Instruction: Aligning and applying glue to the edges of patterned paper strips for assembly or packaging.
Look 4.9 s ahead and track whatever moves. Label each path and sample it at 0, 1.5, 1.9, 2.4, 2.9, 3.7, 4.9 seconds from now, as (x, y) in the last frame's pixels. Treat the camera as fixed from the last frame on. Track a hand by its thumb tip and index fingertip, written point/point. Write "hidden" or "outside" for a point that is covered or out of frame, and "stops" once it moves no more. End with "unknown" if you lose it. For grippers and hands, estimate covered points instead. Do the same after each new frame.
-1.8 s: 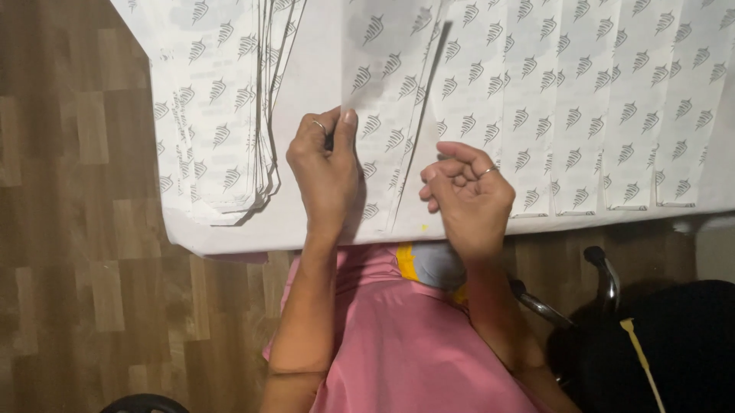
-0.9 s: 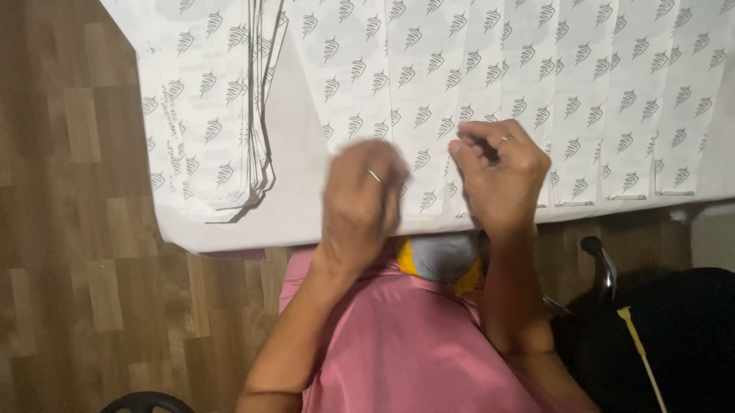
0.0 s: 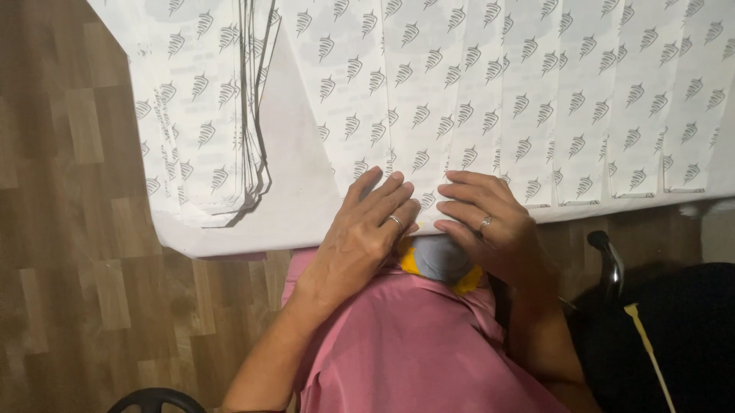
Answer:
white patterned paper sleeve: (348, 103) (348, 103) (348, 103) (348, 103) (348, 103) (350, 112) (360, 113)
left hand: (424, 220)/(420, 203) (430, 219)/(424, 216) (432, 219)/(422, 220) (431, 215)/(420, 218) (411, 218)/(423, 210) (369, 229)/(364, 225) (365, 222)/(368, 198)
right hand: (434, 222)/(438, 208) (442, 222)/(439, 216) (442, 222)/(441, 220) (437, 214)/(440, 213) (446, 209)/(439, 210) (383, 226)/(381, 222) (383, 225)/(378, 200)

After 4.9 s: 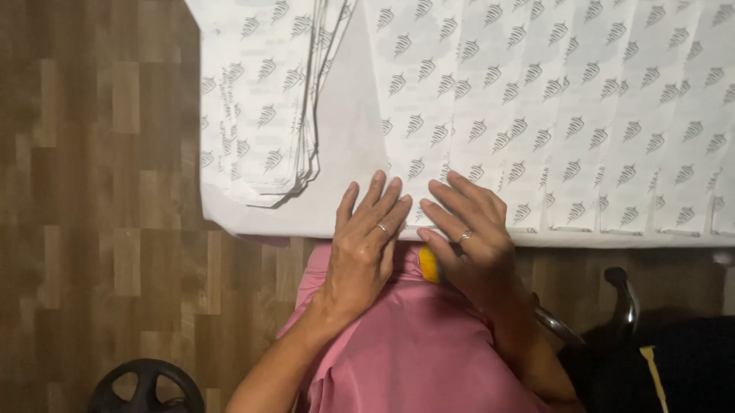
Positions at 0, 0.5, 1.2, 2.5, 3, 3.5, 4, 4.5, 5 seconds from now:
white patterned paper sleeve: (416, 115) (417, 114) (417, 114) (396, 116) (404, 112) stops
white patterned paper sleeve: (271, 80) (262, 78) (339, 86) (367, 112) (366, 113) (373, 103) (357, 102) stops
left hand: (405, 222)/(412, 199) (291, 136)/(245, 122) (375, 170)/(361, 179) (365, 229)/(361, 225) (359, 222)/(349, 226) (359, 219)/(354, 221) (356, 209)/(362, 216) (563, 263)/(582, 236) (706, 221)/(711, 216)
right hand: (422, 228)/(422, 202) (416, 231)/(417, 206) (416, 233)/(416, 205) (370, 229)/(374, 230) (368, 222)/(376, 228) (379, 216)/(383, 223) (411, 226)/(422, 215) outside outside

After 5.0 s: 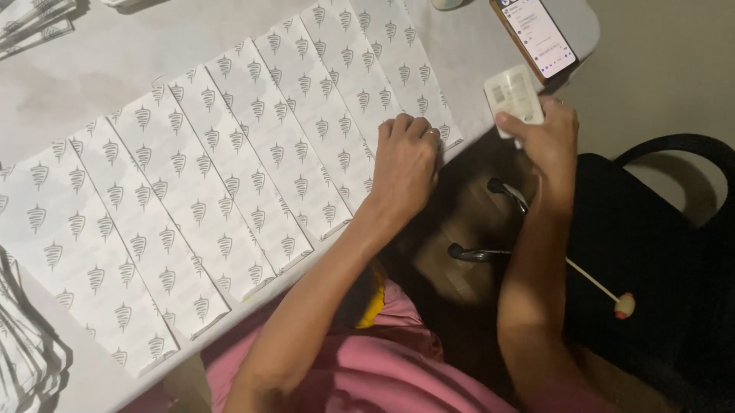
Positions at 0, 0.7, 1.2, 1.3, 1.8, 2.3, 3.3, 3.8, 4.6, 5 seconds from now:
white glue bottle with red tip: (514, 99) (562, 120) (563, 105) (564, 105) (565, 108) (565, 106) (517, 111) (517, 112) (508, 122) (544, 117)
left hand: (431, 151)/(431, 145) (428, 145)/(427, 154) (424, 143)/(426, 155) (423, 142)/(426, 155) (420, 142)/(425, 155) (419, 143)/(425, 155) (439, 163)/(423, 157) (437, 170)/(425, 157) (453, 167)/(425, 159) (446, 150)/(427, 155)
right hand: (492, 120)/(520, 110) (549, 149)/(584, 66) (557, 138)/(581, 55) (559, 136)/(582, 55) (561, 141)/(580, 58) (559, 137)/(581, 56) (499, 121)/(516, 107) (500, 122)/(517, 109) (489, 131)/(506, 114) (527, 123)/(556, 106)

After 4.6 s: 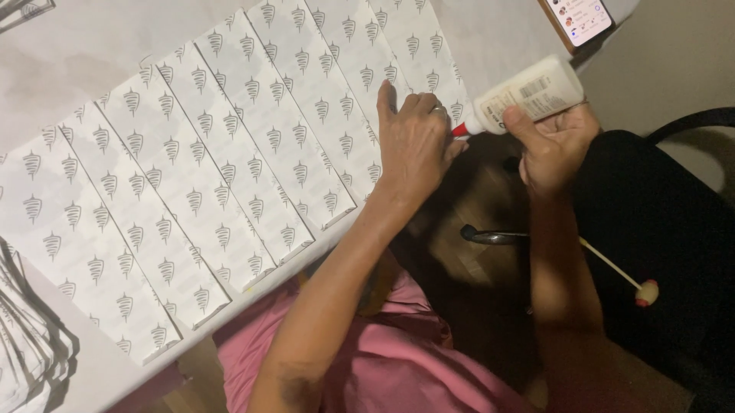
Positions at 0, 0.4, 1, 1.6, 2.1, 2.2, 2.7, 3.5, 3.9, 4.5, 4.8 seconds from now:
white glue bottle with red tip: (527, 96) (569, 91) (550, 88) (575, 94) (512, 117) (502, 122) (510, 119) (520, 121) (510, 124) (517, 118) (516, 128)
left hand: (464, 146)/(434, 138) (458, 128)/(436, 134) (425, 126)/(432, 134) (417, 127)/(429, 136) (410, 157)/(404, 157) (409, 159)/(401, 160) (427, 174)/(404, 156) (419, 159)/(410, 159) (408, 152)/(411, 156) (385, 160)/(401, 156) (349, 183)/(359, 178)
right hand: (506, 106)/(526, 87) (549, 97)/(584, 77) (532, 92)/(559, 78) (562, 97)/(591, 81) (492, 129)/(514, 107) (482, 135)/(505, 108) (493, 128)/(510, 116) (505, 131)/(533, 100) (495, 133)/(520, 105) (500, 122)/(524, 105) (497, 139)/(526, 106)

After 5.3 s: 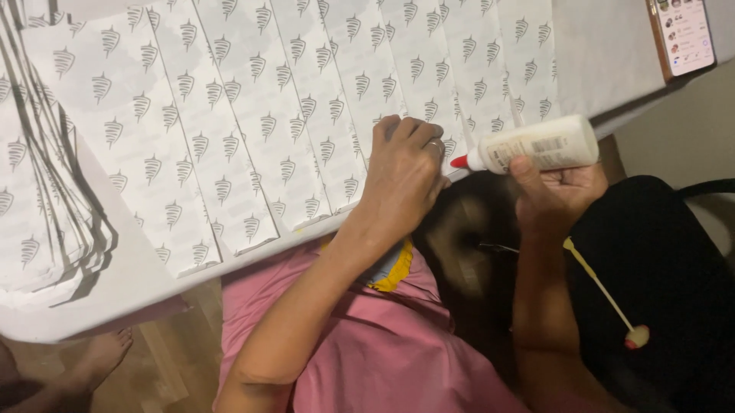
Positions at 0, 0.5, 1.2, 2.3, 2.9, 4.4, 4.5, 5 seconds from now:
white glue bottle with red tip: (534, 147) (567, 150) (581, 149) (512, 158) (500, 161) (481, 173) (481, 175) (491, 175)
left hand: (439, 179)/(428, 165) (448, 162)/(435, 158) (418, 146)/(424, 155) (398, 183)/(389, 180) (370, 192)/(388, 175) (344, 201)/(341, 211) (340, 204)/(345, 212) (353, 198)/(348, 213)
right hand: (517, 154)/(535, 140) (551, 153)/(570, 145) (561, 161)/(590, 138) (501, 167)/(510, 158) (490, 165)/(498, 163) (457, 198)/(476, 167) (457, 194)/(477, 168) (484, 191)/(515, 191)

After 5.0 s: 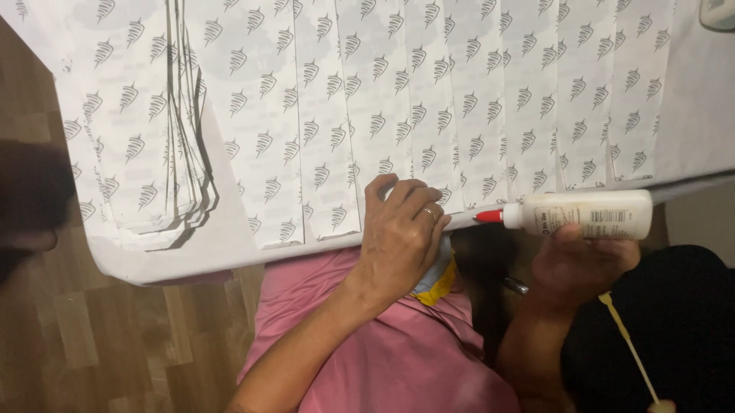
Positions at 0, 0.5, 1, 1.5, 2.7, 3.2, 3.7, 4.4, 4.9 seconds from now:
white glue bottle with red tip: (582, 215) (512, 210) (582, 216) (496, 205) (495, 208) (446, 205) (405, 214) (418, 215) (411, 209)
left hand: (444, 208)/(435, 221) (428, 203)/(437, 208) (408, 201)/(429, 204) (385, 224)/(377, 215) (365, 211)/(378, 205) (330, 222)/(324, 215) (334, 235)/(326, 212) (314, 217)/(329, 210) (275, 222)/(269, 217)
right hand: (573, 228)/(603, 235) (499, 214)/(555, 216) (519, 228)/(565, 224) (473, 215)/(511, 206) (451, 213)/(471, 216) (434, 226)/(465, 235) (344, 249)/(355, 210) (342, 247)/(344, 204) (333, 252)/(325, 208)

